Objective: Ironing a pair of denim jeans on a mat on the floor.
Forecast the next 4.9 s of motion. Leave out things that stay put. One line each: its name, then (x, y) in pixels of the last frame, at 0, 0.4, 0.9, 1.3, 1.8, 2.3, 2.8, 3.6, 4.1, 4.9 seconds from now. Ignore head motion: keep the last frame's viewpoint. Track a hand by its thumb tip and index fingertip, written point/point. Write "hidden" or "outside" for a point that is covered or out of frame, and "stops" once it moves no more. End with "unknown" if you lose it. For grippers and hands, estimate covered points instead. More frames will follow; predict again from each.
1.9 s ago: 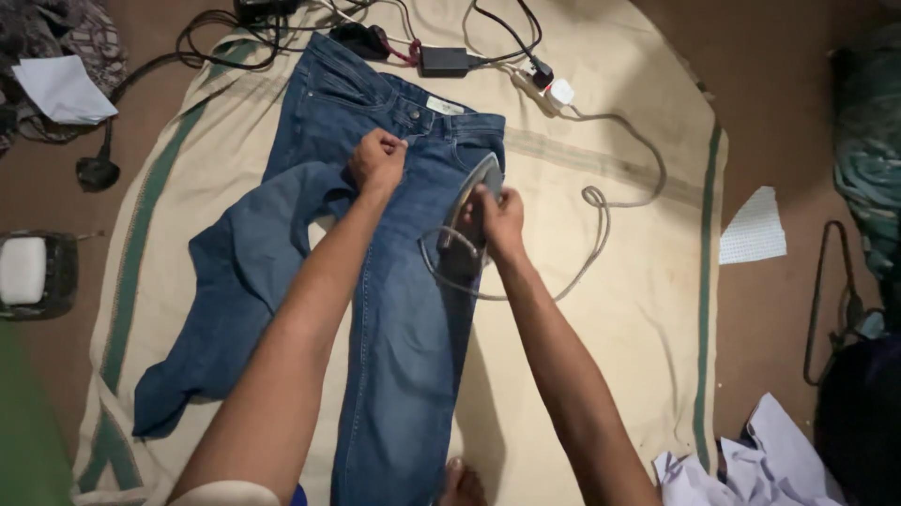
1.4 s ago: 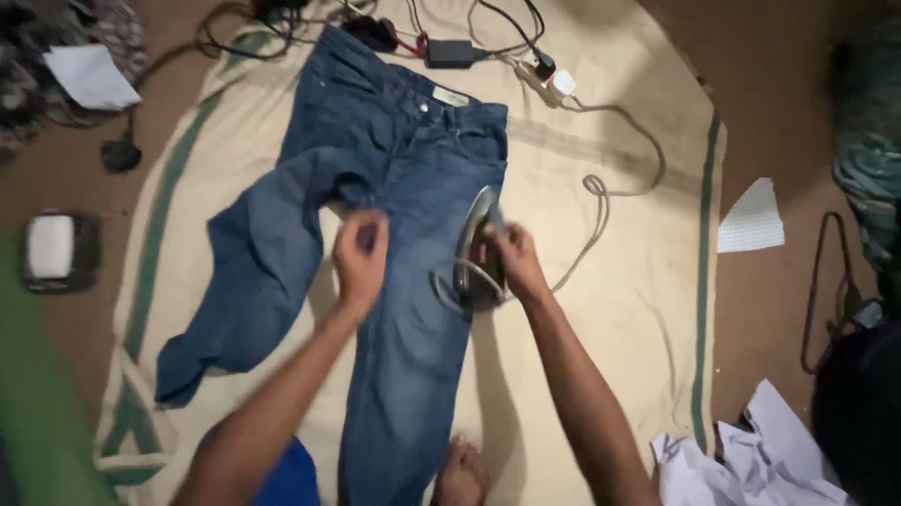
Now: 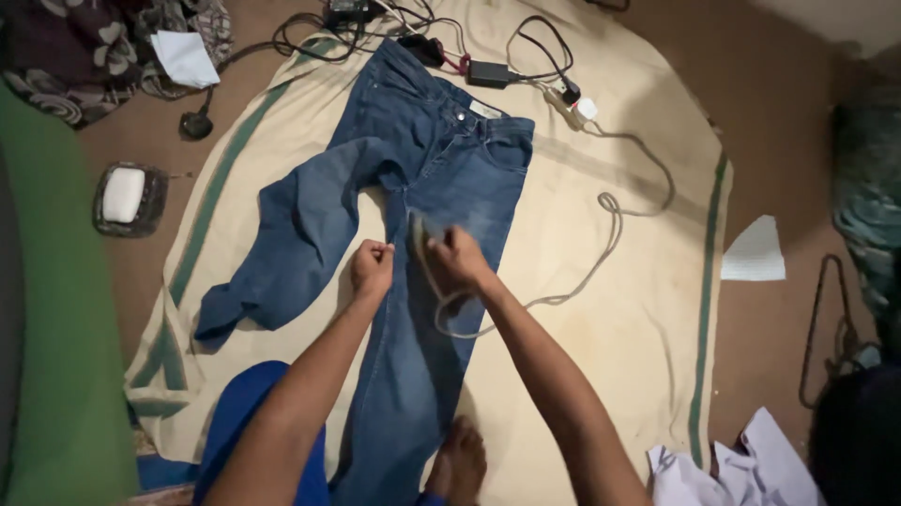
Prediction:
grey corded clothes iron: (438, 261) (446, 286) (470, 302) (487, 292) (462, 326) (444, 322) (447, 281) (456, 325) (458, 333) (455, 352)
left hand: (392, 244)/(383, 248) (392, 247)/(386, 250) (394, 244)/(388, 249) (395, 287)/(382, 283) (380, 307)/(374, 314) (382, 330)/(373, 338) (380, 330)/(372, 341) (376, 331)/(370, 337) (388, 346)/(371, 353) (378, 354)/(367, 364)
right hand: (435, 240)/(444, 230) (442, 263)/(452, 258) (464, 284)/(468, 283) (483, 276)/(489, 271) (454, 320)/(458, 310) (438, 308)/(441, 295) (438, 263)/(445, 257) (454, 303)/(456, 295) (450, 318)/(448, 310) (451, 370)/(441, 347)

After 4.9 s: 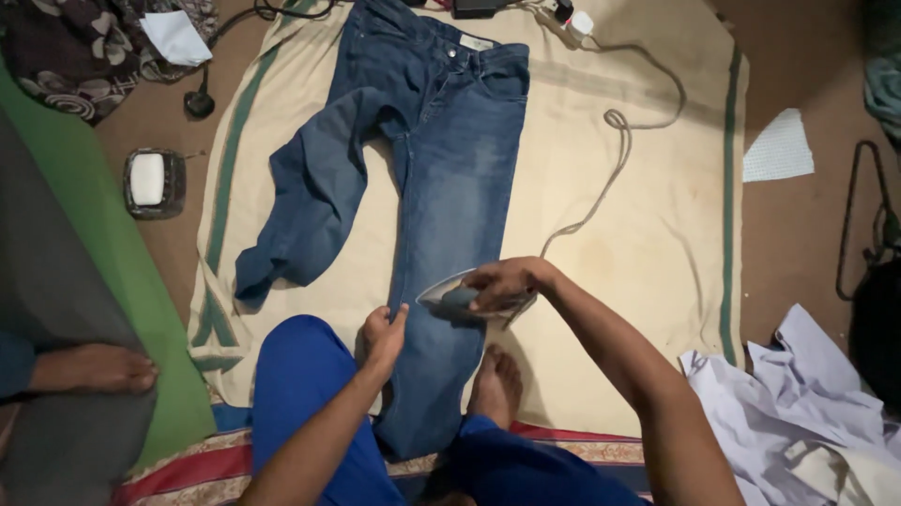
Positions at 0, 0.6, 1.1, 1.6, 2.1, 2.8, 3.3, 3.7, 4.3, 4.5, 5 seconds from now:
grey corded clothes iron: (476, 294) (494, 225) (500, 235) (476, 291) (473, 248) (496, 273) (642, 276) (631, 283) (536, 289) (489, 297) (496, 297)
blue denim jeans: (403, 173) (404, 175) (410, 177) (400, 181) (401, 172) (410, 170) (421, 148) (416, 146) (406, 161) (409, 162) (413, 173)
left hand: (406, 306)/(398, 318) (407, 309)/(393, 315) (414, 312)/(398, 314) (414, 324)/(404, 331) (413, 325)/(432, 334) (425, 324)/(445, 334) (450, 138)/(470, 148) (473, 201)/(462, 193) (440, 320)/(428, 311) (427, 334)/(411, 318) (406, 326)/(396, 324)
right hand: (472, 309)/(462, 292) (481, 216)/(486, 215) (484, 224)/(496, 220) (474, 295)/(471, 277) (465, 243)/(466, 227) (502, 269)/(493, 252) (648, 281)/(663, 260) (646, 284)/(658, 264) (549, 302)/(545, 274) (484, 307)/(476, 287) (491, 307)/(475, 285)

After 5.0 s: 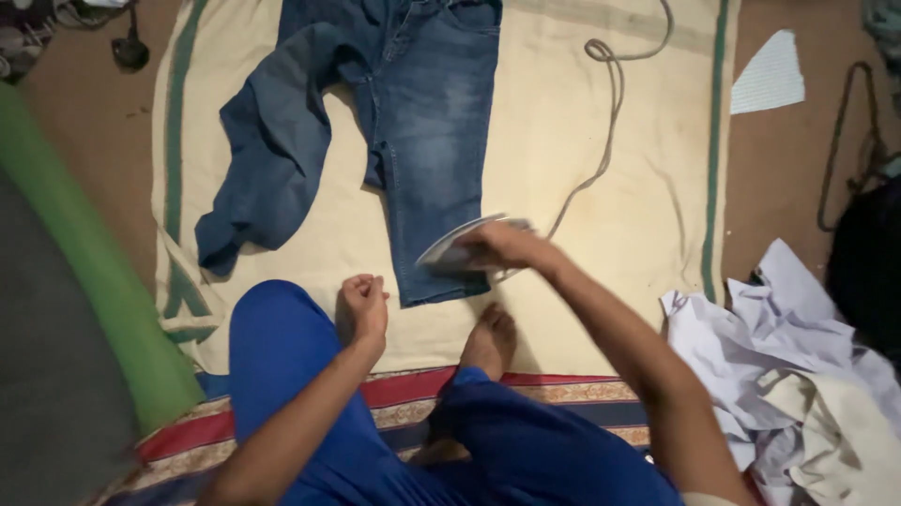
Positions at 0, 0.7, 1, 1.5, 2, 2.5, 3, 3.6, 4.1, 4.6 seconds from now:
grey corded clothes iron: (473, 249) (441, 258) (485, 255) (458, 271) (622, 201) (602, 111) (586, 127) (595, 124) stops
blue denim jeans: (372, 110) (372, 110) (372, 110) (372, 110) (372, 110) (372, 110) (372, 110) (388, 103) (393, 99) (440, 75)
left hand: (381, 282)/(370, 279) (383, 276)/(376, 270) (383, 276)/(377, 269) (367, 269)/(362, 266) (410, 276)/(392, 261) (407, 278)/(389, 264) (405, 261)/(388, 247) (507, 69)/(499, 65) (517, 55)/(509, 52) outside
right hand: (467, 260)/(450, 238) (436, 278)/(420, 254) (479, 272)/(464, 249) (457, 294)/(443, 274) (619, 189)/(636, 182) (627, 108)/(639, 109) (597, 143)/(618, 131) (485, 264)/(502, 257) (491, 270)/(506, 288) (497, 284)/(516, 294)

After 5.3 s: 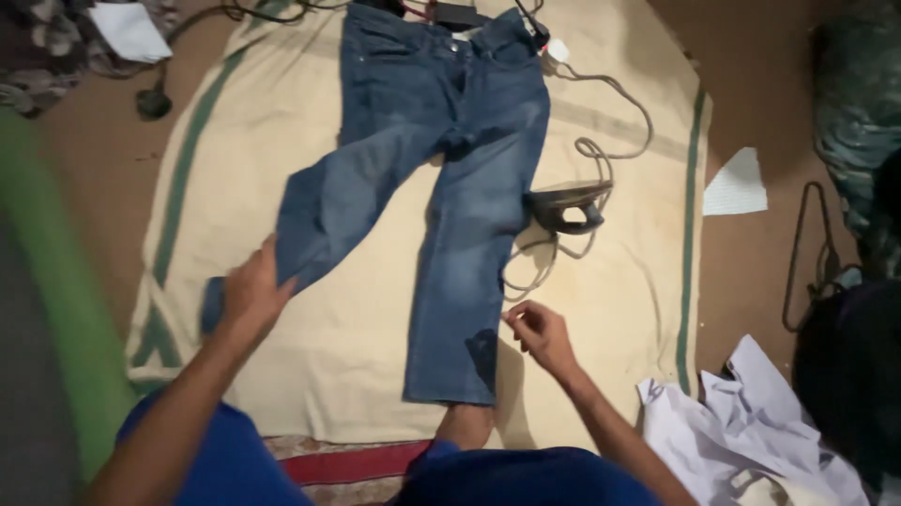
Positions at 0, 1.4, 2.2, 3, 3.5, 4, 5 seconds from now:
blue denim jeans: (436, 171) (435, 191) (422, 197) (417, 201) (425, 199) (430, 196) (431, 169)
left hand: (302, 282)/(274, 234) (352, 160)/(339, 155) (307, 150)/(295, 151) (274, 178)/(269, 181) (319, 247)/(314, 249) (334, 283)/(325, 281) (323, 96)/(312, 94)
right hand: (510, 317)/(510, 322) (434, 165)/(435, 170) (430, 172)/(432, 168) (421, 218)/(420, 222) (414, 236)/(421, 241) (425, 255)/(431, 262) (452, 114)/(448, 114)

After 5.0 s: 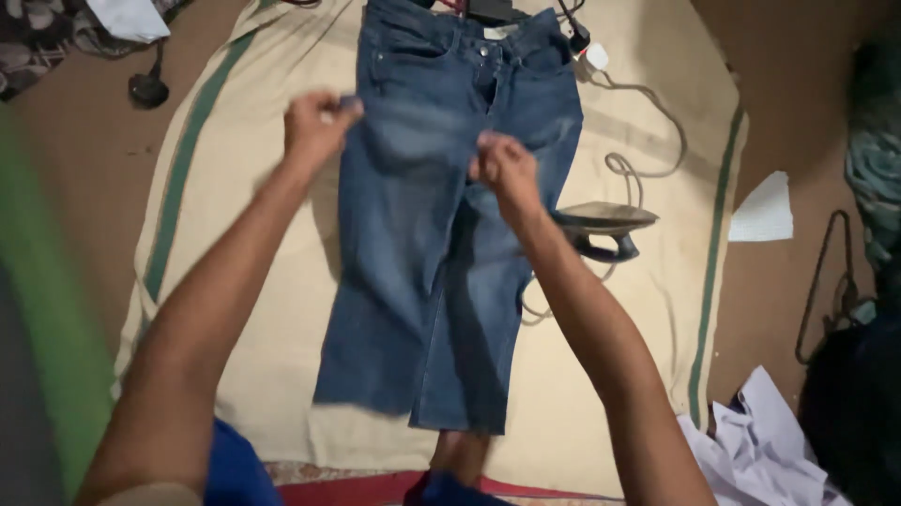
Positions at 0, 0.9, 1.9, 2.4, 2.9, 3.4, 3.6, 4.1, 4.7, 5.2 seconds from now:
left hand: (357, 109)/(345, 105) (320, 311)/(313, 302) (357, 249)/(335, 231) (356, 220)/(333, 211) (338, 304)/(318, 297) (336, 338)/(331, 334) (332, 326)/(317, 315) (365, 205)/(360, 194) (374, 217)/(364, 198) (377, 217)/(368, 191)
right hand: (491, 144)/(486, 143) (403, 346)/(421, 358) (444, 222)/(446, 213) (433, 239)/(438, 242) (409, 329)/(422, 318) (405, 370)/(415, 376) (405, 374)/(418, 385) stops

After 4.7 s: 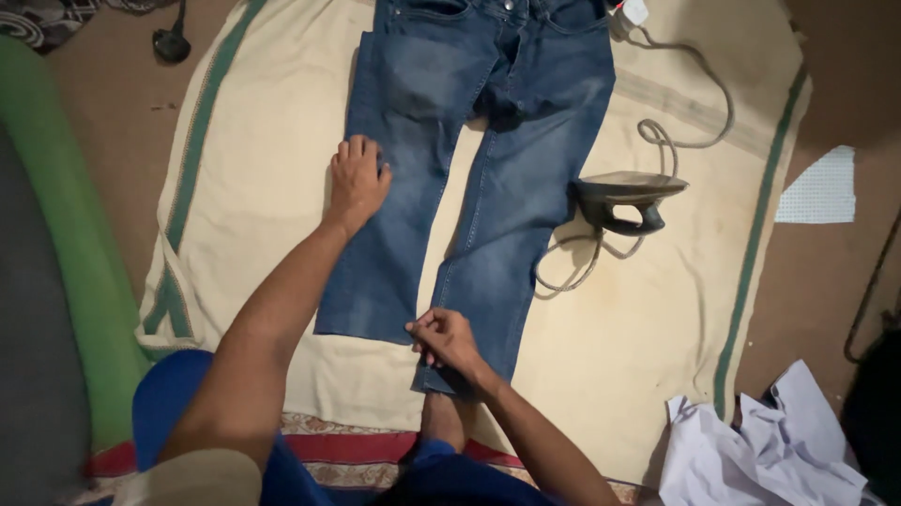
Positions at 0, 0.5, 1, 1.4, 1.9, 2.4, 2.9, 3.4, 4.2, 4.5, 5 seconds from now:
grey corded clothes iron: (625, 201) (625, 201) (625, 201) (621, 199) (627, 241) (390, 257) (373, 284) (394, 253) (389, 225) (366, 206) (367, 201)
blue denim jeans: (474, 145) (474, 141) (469, 145) (469, 147) (477, 167) (483, 157) (480, 157) (470, 164) (472, 152) (473, 156) (478, 159)
left hand: (387, 166)/(378, 146) (390, 166)/(382, 139) (345, 270)/(323, 248) (336, 282)/(318, 268) (339, 287)/(329, 282) (344, 300)/(334, 292) (343, 301)/(331, 294) (333, 307)/(321, 300) (343, 314)/(337, 311) (351, 324)/(346, 327) (337, 324)/(344, 326)
right hand: (409, 324)/(417, 331) (413, 324)/(416, 330) (616, 268)/(632, 261) (631, 211)/(648, 205) (634, 218)/(645, 211) (388, 229)/(400, 206) (381, 247)/(389, 241) (412, 218)/(418, 227) (409, 197)/(413, 202) (379, 179)/(383, 182) (363, 175)/(369, 175)

